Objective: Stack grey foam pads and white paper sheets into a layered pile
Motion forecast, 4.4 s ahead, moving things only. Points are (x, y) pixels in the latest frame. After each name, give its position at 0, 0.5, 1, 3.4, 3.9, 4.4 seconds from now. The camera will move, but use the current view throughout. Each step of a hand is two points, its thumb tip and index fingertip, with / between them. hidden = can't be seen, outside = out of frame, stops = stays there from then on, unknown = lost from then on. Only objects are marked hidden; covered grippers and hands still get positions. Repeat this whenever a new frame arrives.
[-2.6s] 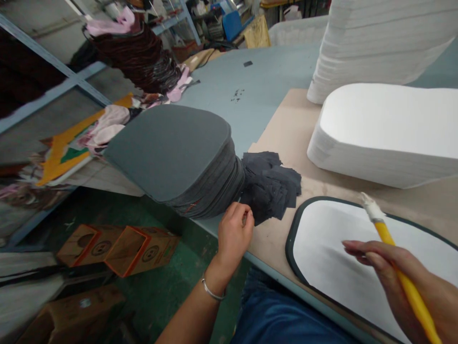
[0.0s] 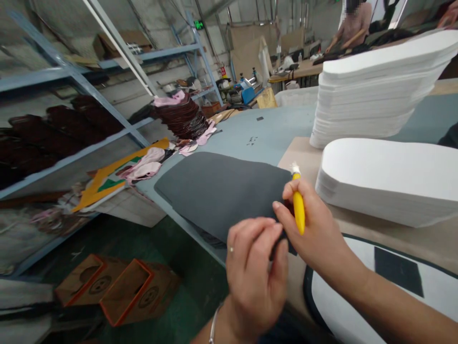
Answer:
yellow-handled glue brush: (298, 201) outside outside hidden hidden hidden
dark grey oval foam pad: (225, 196) (337, 280) (439, 331) (407, 303) stops
left hand: (280, 254)/(288, 244) (295, 251)/(295, 246) (337, 257)/(331, 258) unknown
right hand: (277, 204)/(287, 203) (454, 272)/outside outside unknown

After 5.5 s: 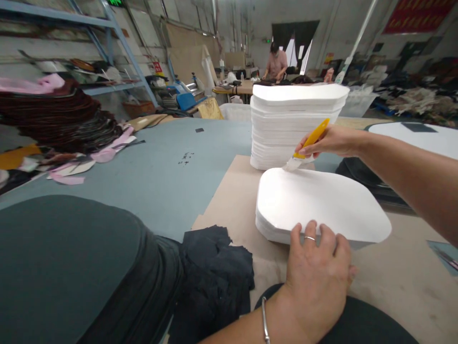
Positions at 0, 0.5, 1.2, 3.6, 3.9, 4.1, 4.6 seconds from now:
yellow-handled glue brush: (308, 144) (391, 167) (346, 212) (384, 191) (365, 197) (386, 218) hidden
white oval paper sheet: (321, 204) (321, 204) (321, 204) (307, 185) (307, 27) hidden outside
left hand: (355, 266)/(341, 238) (353, 265)/(344, 240) (312, 172)/(303, 192) (320, 147)/(316, 139) unknown
right hand: (299, 156)/(298, 153) (378, 169)/(383, 177) (334, 229)/(326, 220) (355, 205)/(361, 197) (344, 217)/(347, 207) (361, 218)/(361, 216) unknown

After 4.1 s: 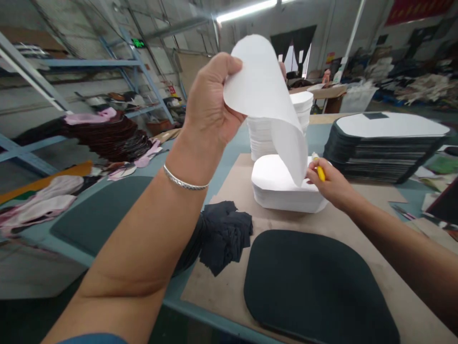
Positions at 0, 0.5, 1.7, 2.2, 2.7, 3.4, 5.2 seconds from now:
yellow-handled glue brush: (319, 170) hidden (409, 303) (417, 309) (411, 304) (408, 297) hidden
white oval paper sheet: (270, 100) (311, 200) (312, 283) (316, 290) (312, 283) (316, 279) (316, 287)
left hand: (240, 65)/(249, 54) (249, 188)/(239, 194) (257, 263)/(251, 277) (256, 264)/(251, 278) (257, 265)/(251, 277) (291, 272)/(282, 250) (281, 273)/(284, 261)

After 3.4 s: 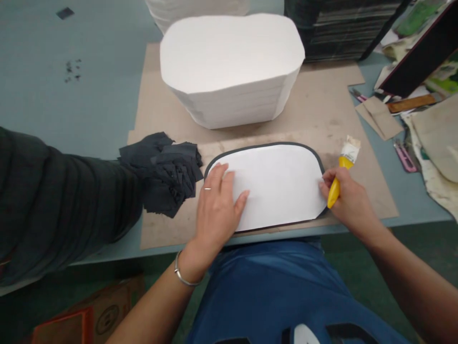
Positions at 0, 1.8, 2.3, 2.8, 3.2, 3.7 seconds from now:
yellow-handled glue brush: (342, 173) hidden hidden (267, 187) (265, 180) (286, 148)
small dark rectangular fabric patch: hidden hidden hidden hidden (216, 191) (254, 160)
left hand: (245, 190)/(234, 173) (235, 194)/(237, 182) (155, 211)/(158, 209) (147, 216)/(156, 217) (224, 196)/(224, 187) (249, 167)/(247, 151)

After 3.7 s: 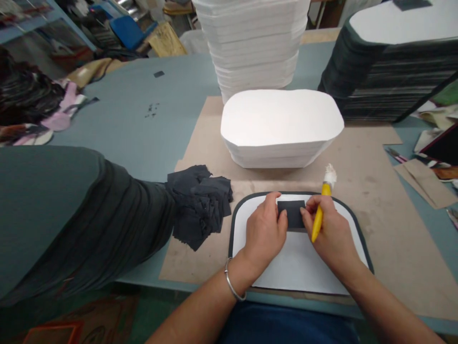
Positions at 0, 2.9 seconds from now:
yellow-handled glue brush: (323, 204) outside
small dark rectangular fabric patch: (292, 215) (414, 289)
left hand: (280, 214)/(281, 198) outside
right hand: (304, 211)/(307, 208) outside

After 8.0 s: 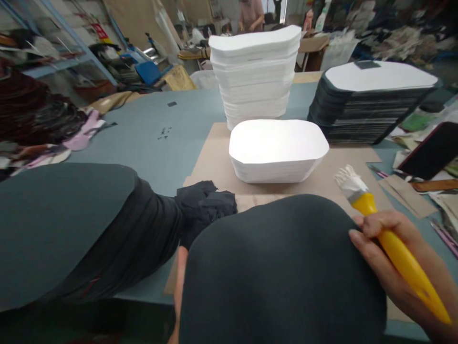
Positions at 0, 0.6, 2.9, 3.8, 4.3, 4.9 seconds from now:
yellow-handled glue brush: (390, 241) (382, 247) (439, 163) (243, 102) (265, 97) (333, 109)
dark grey oval foam pad: (283, 282) (307, 246) (301, 214) stops
left hand: (207, 246)/(238, 242) (254, 231)/(245, 242) unknown
right hand: (354, 236)/(363, 235) (364, 253)/(367, 249) (396, 150)/(387, 161) (232, 100)/(237, 107) (257, 107)/(258, 106) (320, 112)/(327, 118)

